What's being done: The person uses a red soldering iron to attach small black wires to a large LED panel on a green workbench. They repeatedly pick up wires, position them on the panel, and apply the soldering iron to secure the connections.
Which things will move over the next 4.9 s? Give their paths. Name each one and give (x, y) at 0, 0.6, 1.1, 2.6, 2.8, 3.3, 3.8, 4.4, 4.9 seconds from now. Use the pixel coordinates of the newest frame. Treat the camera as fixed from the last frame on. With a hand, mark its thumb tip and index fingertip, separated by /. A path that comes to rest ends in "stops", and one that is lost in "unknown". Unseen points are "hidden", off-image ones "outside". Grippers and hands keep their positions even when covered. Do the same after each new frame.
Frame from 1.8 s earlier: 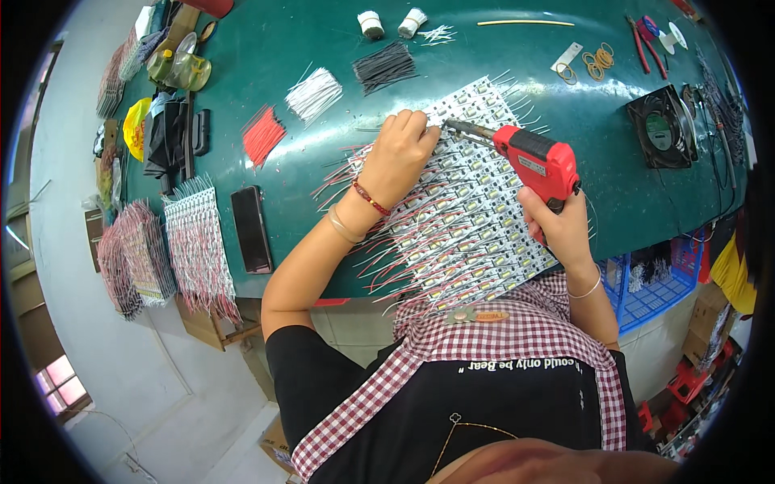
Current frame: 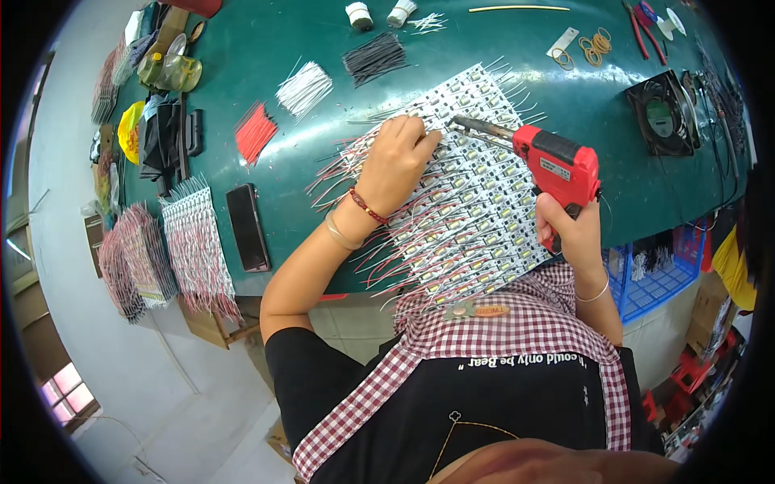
red soldering gun: (555, 160) (544, 169) (549, 168) (544, 171) (545, 171) (550, 169) (549, 171) (554, 170) (568, 163)

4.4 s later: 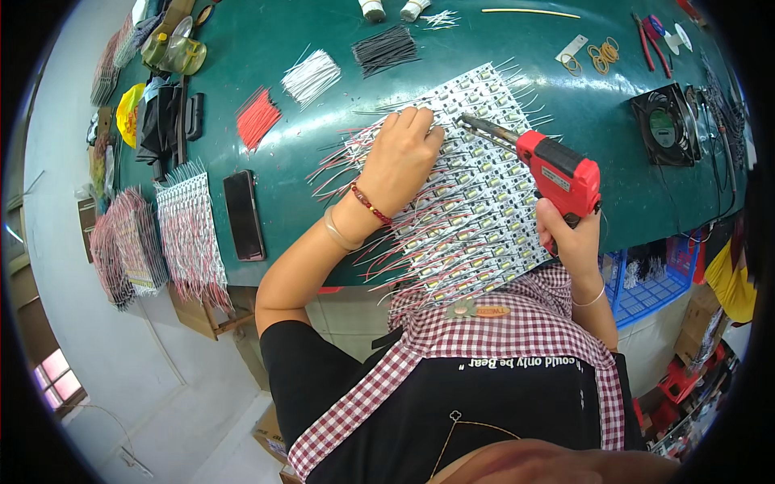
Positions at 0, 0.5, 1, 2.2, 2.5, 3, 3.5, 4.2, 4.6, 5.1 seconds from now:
red soldering gun: (557, 169) (571, 163) (728, 244) (576, 195) (561, 192) (564, 193) (556, 196) (573, 199) (572, 213) (562, 220)
small bunch of thin black wires: (443, 126) (445, 125) hidden (454, 140) (454, 138) (453, 138) (452, 138) (445, 136) (462, 152) (464, 153)
left hand: (426, 146)/(436, 135) (426, 145)/(437, 135) (420, 149)/(429, 137) (434, 157)/(448, 145) (435, 155)/(451, 145) (434, 155)/(450, 145) (436, 156)/(450, 146) (427, 154)/(441, 144) (442, 169)/(457, 157) (445, 171)/(460, 159)
right hand: (538, 201)/(541, 202) (549, 198)/(553, 199) (710, 247)/(708, 215) (553, 227)/(555, 224) (539, 225)/(543, 219) (548, 219)/(545, 231) (535, 229)/(541, 216) (556, 224)/(551, 230) (556, 236)/(550, 242) (536, 251)/(545, 235)

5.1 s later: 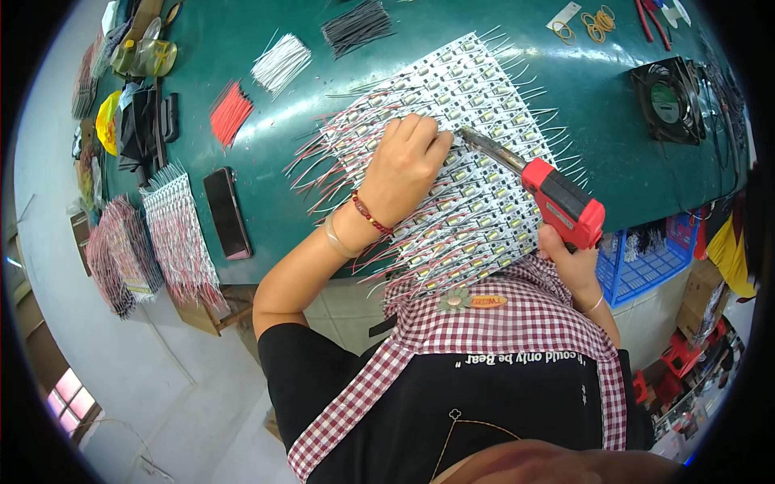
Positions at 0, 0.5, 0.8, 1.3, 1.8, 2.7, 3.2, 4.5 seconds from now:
red soldering gun: (561, 200) (572, 202) (580, 201) (586, 209) (568, 219) (575, 226) (571, 239) (572, 242)
small bunch of thin black wires: (452, 132) (451, 132) (451, 132) (454, 151) (459, 147) (462, 145) (468, 164) (469, 164)
right hand: (534, 233)/(543, 215) (542, 233)/(548, 216) (552, 232)/(554, 221) (558, 237)/(556, 225) (548, 241)/(548, 251) (546, 256)/(545, 243) (547, 264)/(546, 254) (547, 265)/(547, 246)

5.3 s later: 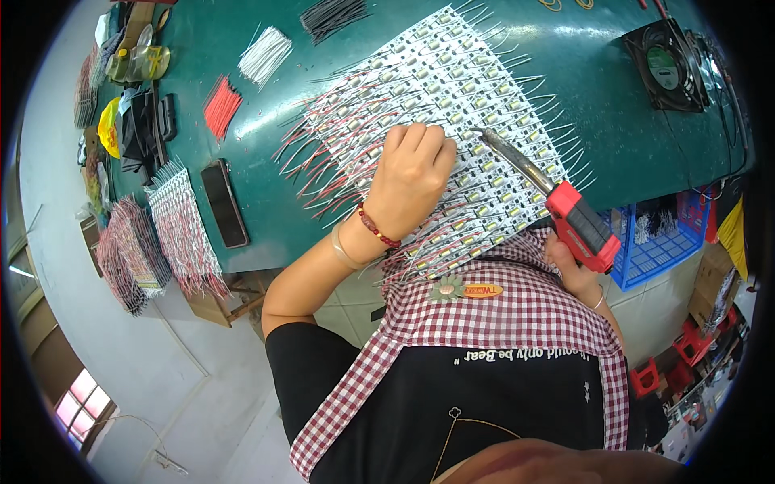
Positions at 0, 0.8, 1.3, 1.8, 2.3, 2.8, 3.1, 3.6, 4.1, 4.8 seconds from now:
red soldering gun: (581, 224) (569, 231) (576, 235) (569, 235) (579, 235) (581, 243) (578, 237) (569, 244) (573, 247) (576, 257)
small bunch of thin black wires: (454, 139) (462, 151) (462, 151) (462, 151) (459, 153) (460, 172) (459, 169) (465, 168) (467, 168) (477, 184)
left hand: (439, 159)/(453, 146) (442, 171)/(459, 156) (445, 173)/(457, 157) (446, 171)/(459, 156) (441, 169)/(456, 159) (454, 183)/(460, 178) (444, 182)/(456, 176) (447, 184)/(462, 174) (449, 186)/(462, 174) (460, 197)/(476, 189)
right hand: (547, 248)/(546, 229) (546, 250)/(545, 243) (546, 255)/(547, 241) (544, 250)/(544, 242) (547, 255)/(547, 238) (552, 261)/(550, 253) (547, 260)/(543, 253) (542, 264)/(543, 255) (546, 267)/(546, 255) (552, 276)/(553, 264)

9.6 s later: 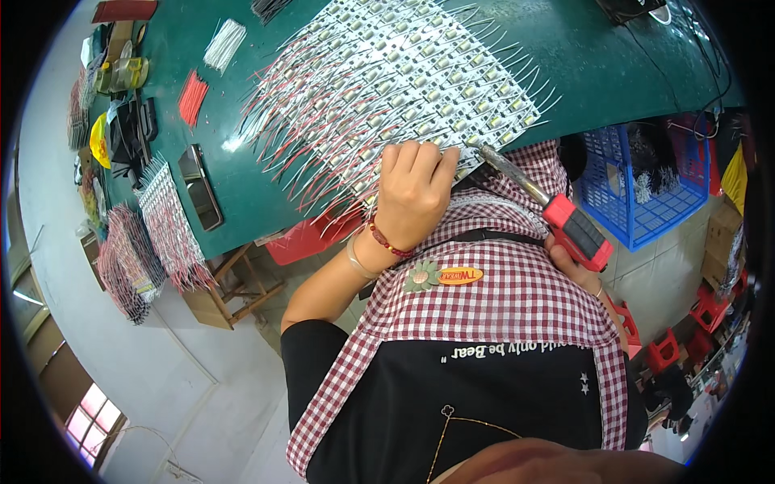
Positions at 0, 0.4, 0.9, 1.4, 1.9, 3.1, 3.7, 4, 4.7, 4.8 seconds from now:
left hand: (443, 162)/(456, 151) (444, 163)/(458, 151) (448, 165)/(458, 149) (448, 166)/(455, 147) (443, 160)/(456, 150) (433, 150)/(442, 138) (442, 146)/(446, 144) stops

